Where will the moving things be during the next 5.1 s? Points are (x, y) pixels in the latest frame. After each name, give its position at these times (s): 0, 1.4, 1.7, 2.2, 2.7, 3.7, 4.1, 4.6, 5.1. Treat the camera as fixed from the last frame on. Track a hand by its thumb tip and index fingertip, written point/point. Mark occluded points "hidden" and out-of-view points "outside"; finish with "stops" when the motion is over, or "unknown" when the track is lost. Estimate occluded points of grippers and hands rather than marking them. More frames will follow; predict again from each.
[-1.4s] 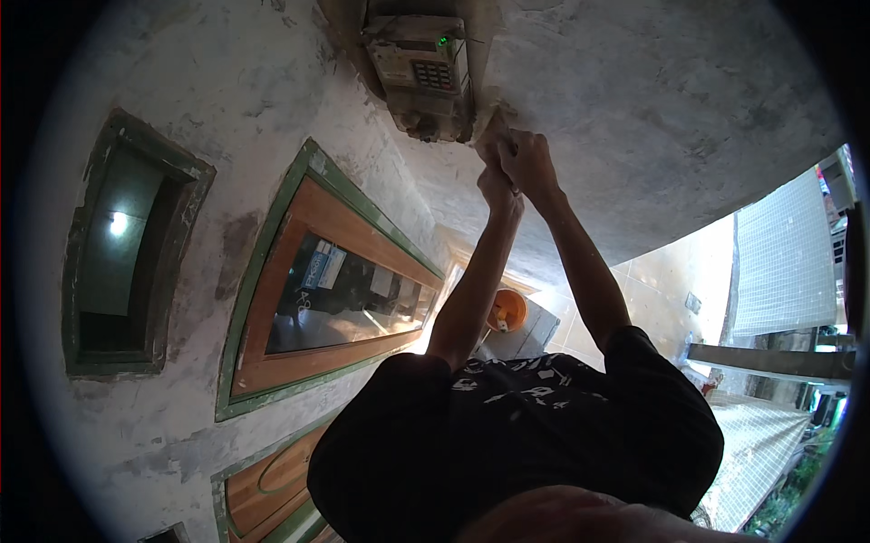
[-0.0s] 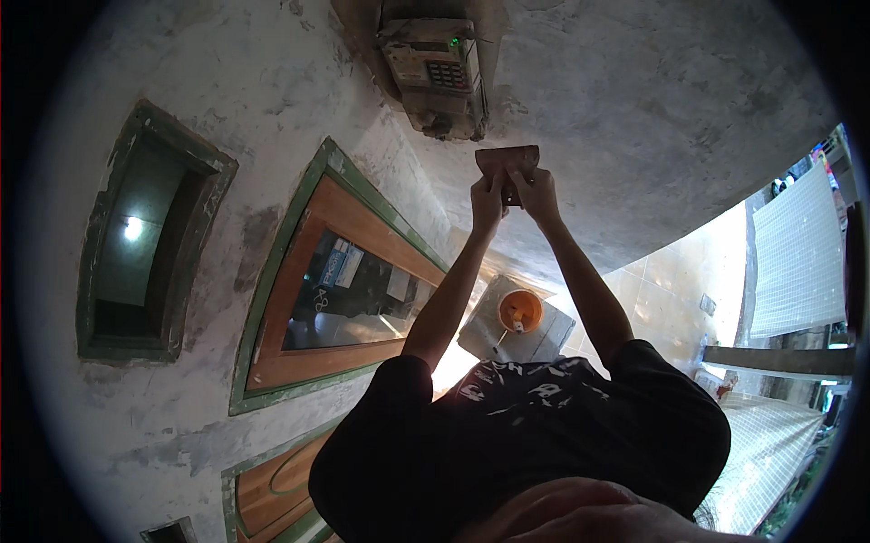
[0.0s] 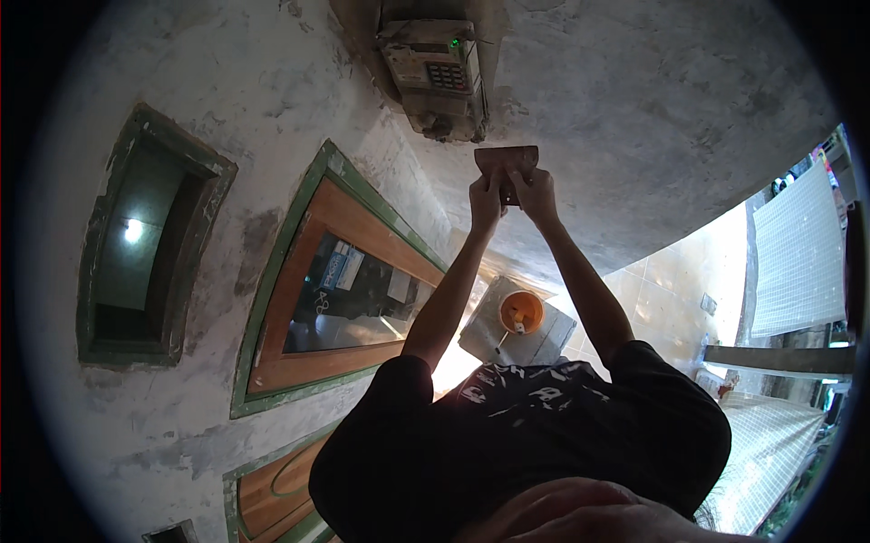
reddish-brown wide scraper: (507, 168) (499, 153) (530, 189) (519, 160) (519, 155) (535, 132) (537, 106) (578, 151) (597, 125)
left hand: (496, 167)/(504, 188) (482, 158)/(497, 180) (521, 190)/(525, 205) (508, 163)/(513, 180) (506, 158)/(509, 176) (518, 134)/(521, 155) (517, 110)/(526, 134) (568, 167)/(568, 179) (591, 138)/(588, 150)
right hand: (509, 172)/(514, 180) (502, 162)/(510, 172) (532, 189)/(532, 200) (524, 158)/(523, 171) (524, 158)/(522, 171) (539, 130)/(530, 146) (546, 109)/(539, 130) (582, 160)/(573, 167) (605, 133)/(594, 146)

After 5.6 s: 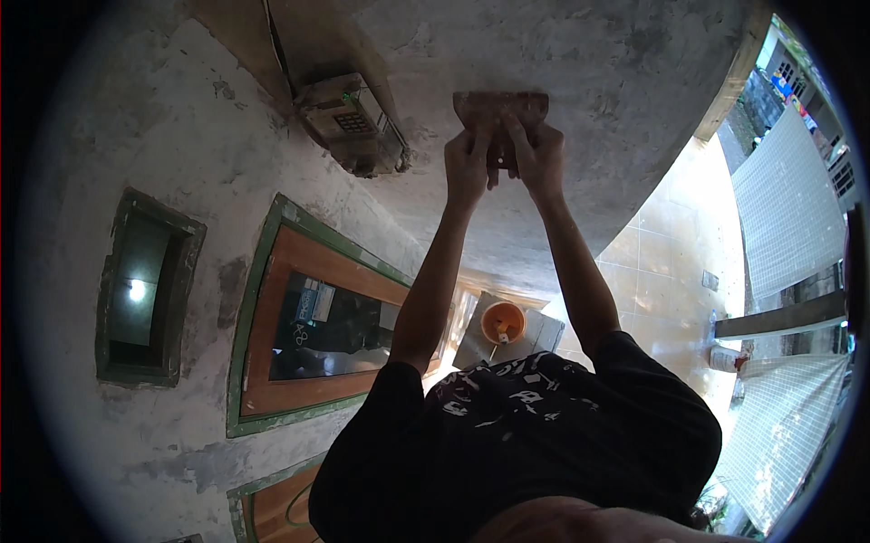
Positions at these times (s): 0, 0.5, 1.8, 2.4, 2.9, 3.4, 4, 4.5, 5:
reddish-brown wide scraper: (500, 118) (463, 78) outside (447, 33) outside outside outside outside outside
left hand: (488, 126)/(498, 151) (452, 88)/(465, 113) outside (437, 42)/(448, 66) outside/(431, 23) outside outside/(524, 21) outside outside
right hand: (510, 121)/(508, 141) (474, 84)/(473, 99) outside (457, 28)/(456, 52) outside/(447, 12) outside outside/(538, 2) outside outside

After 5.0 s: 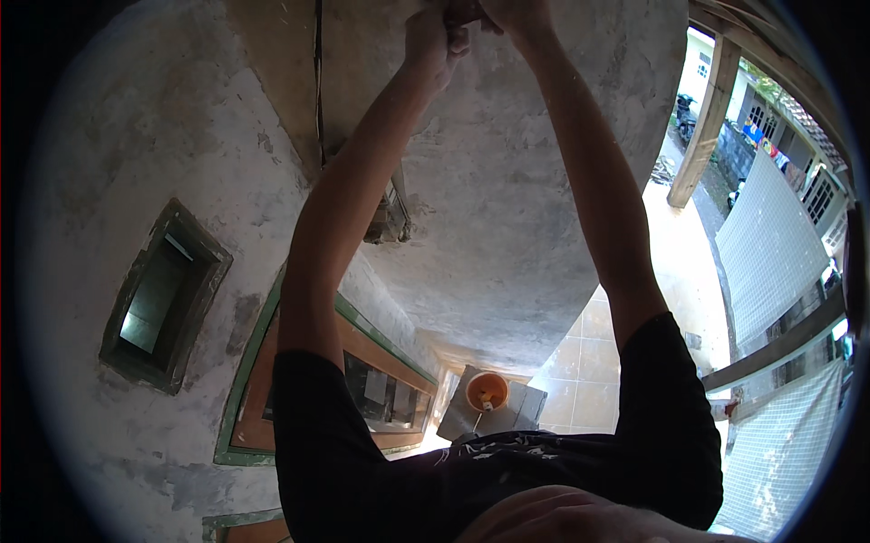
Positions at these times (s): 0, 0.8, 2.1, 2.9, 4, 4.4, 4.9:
reddish-brown wide scraper: (464, 7) (552, 204) (616, 156) (623, 138) (609, 142) (565, 218) (492, 304)
left hand: (444, 6)/(466, 23) (468, 118)/(479, 100) (608, 160)/(609, 187) (610, 134)/(613, 168) (597, 136)/(598, 171) (569, 238)/(565, 234) (501, 319)/(499, 317)
right hand: outside/(489, 3) (567, 204)/(559, 220) (630, 154)/(620, 172) (639, 135)/(629, 158) (625, 137)/(616, 159) (582, 223)/(579, 222) (510, 310)/(505, 305)

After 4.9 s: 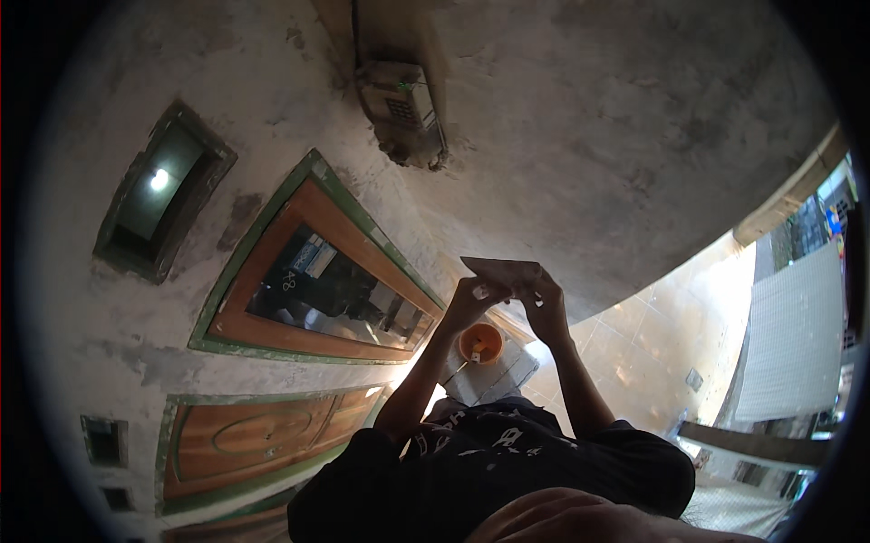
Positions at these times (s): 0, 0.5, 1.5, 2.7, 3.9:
reddish-brown wide scraper: (503, 273) (433, 274) (295, 211) (299, 203) (291, 202)
left hand: (506, 293)/(507, 288) (441, 297)/(431, 306) (309, 227)/(309, 231) (297, 212)/(309, 228) (288, 207)/(303, 222)
right hand: (518, 289)/(514, 282) (445, 276)/(446, 282) (304, 199)/(301, 208) (305, 193)/(302, 199) (300, 191)/(301, 201)

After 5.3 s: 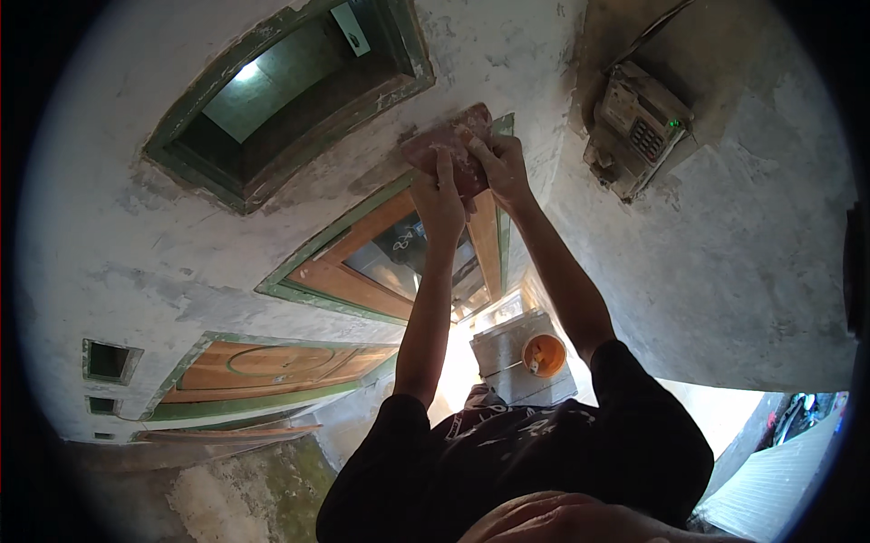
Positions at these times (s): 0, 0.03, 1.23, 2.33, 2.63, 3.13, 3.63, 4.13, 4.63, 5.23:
reddish-brown wide scraper: (453, 147) (454, 145) (486, 169) (447, 151) (439, 132) (440, 142) (431, 138) (425, 139) (427, 144) (443, 174)
left hand: (444, 146)/(464, 174) (443, 145)/(462, 173) (480, 200)/(470, 186) (444, 167)/(456, 181) (436, 153)/(452, 165) (436, 151)/(450, 173) (429, 148)/(446, 179) (418, 152)/(443, 175) (418, 148)/(442, 176) (441, 203)/(442, 200)
right hand: (469, 136)/(464, 152) (468, 135)/(465, 152) (496, 169)/(490, 159) (462, 141)/(456, 153) (457, 127)/(456, 146) (453, 129)/(451, 145) (449, 126)/(445, 143) (441, 125)/(438, 139) (442, 124)/(440, 141) (447, 167)/(449, 163)

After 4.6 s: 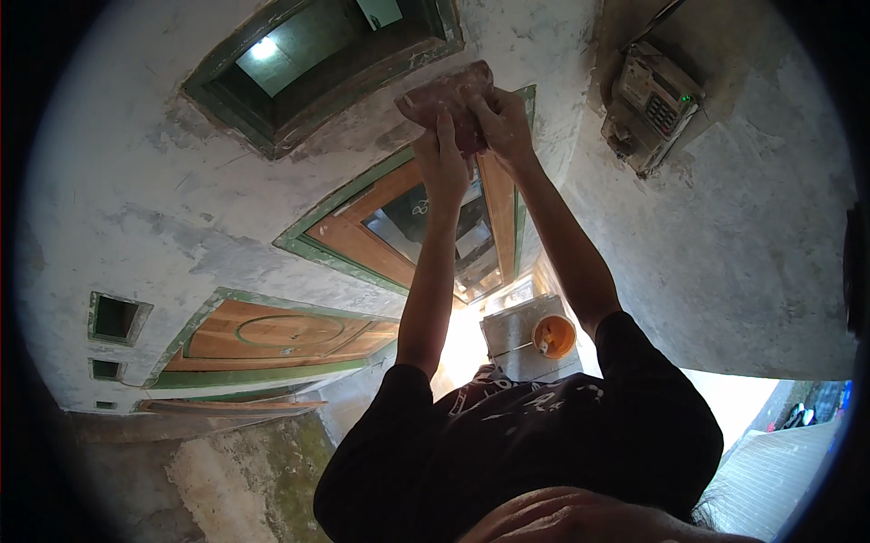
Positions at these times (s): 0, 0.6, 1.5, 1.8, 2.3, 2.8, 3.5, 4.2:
reddish-brown wide scraper: (451, 105) (466, 132) (450, 174) (453, 177) (418, 168) (392, 191) (383, 193) (367, 180)
left hand: (443, 107)/(465, 136) (462, 163)/(463, 162) (379, 172)/(390, 169) (406, 171)/(407, 166) (385, 194)/(402, 179) (388, 203)/(398, 203) (380, 209)/(390, 212) (359, 191)/(373, 191)
right hand: (466, 87)/(464, 104) (471, 125)/(473, 122) (472, 158)/(462, 161) (474, 162)/(465, 162) (443, 151)/(432, 158) (404, 179)/(403, 192) (397, 184)/(394, 195) (382, 170)/(384, 184)

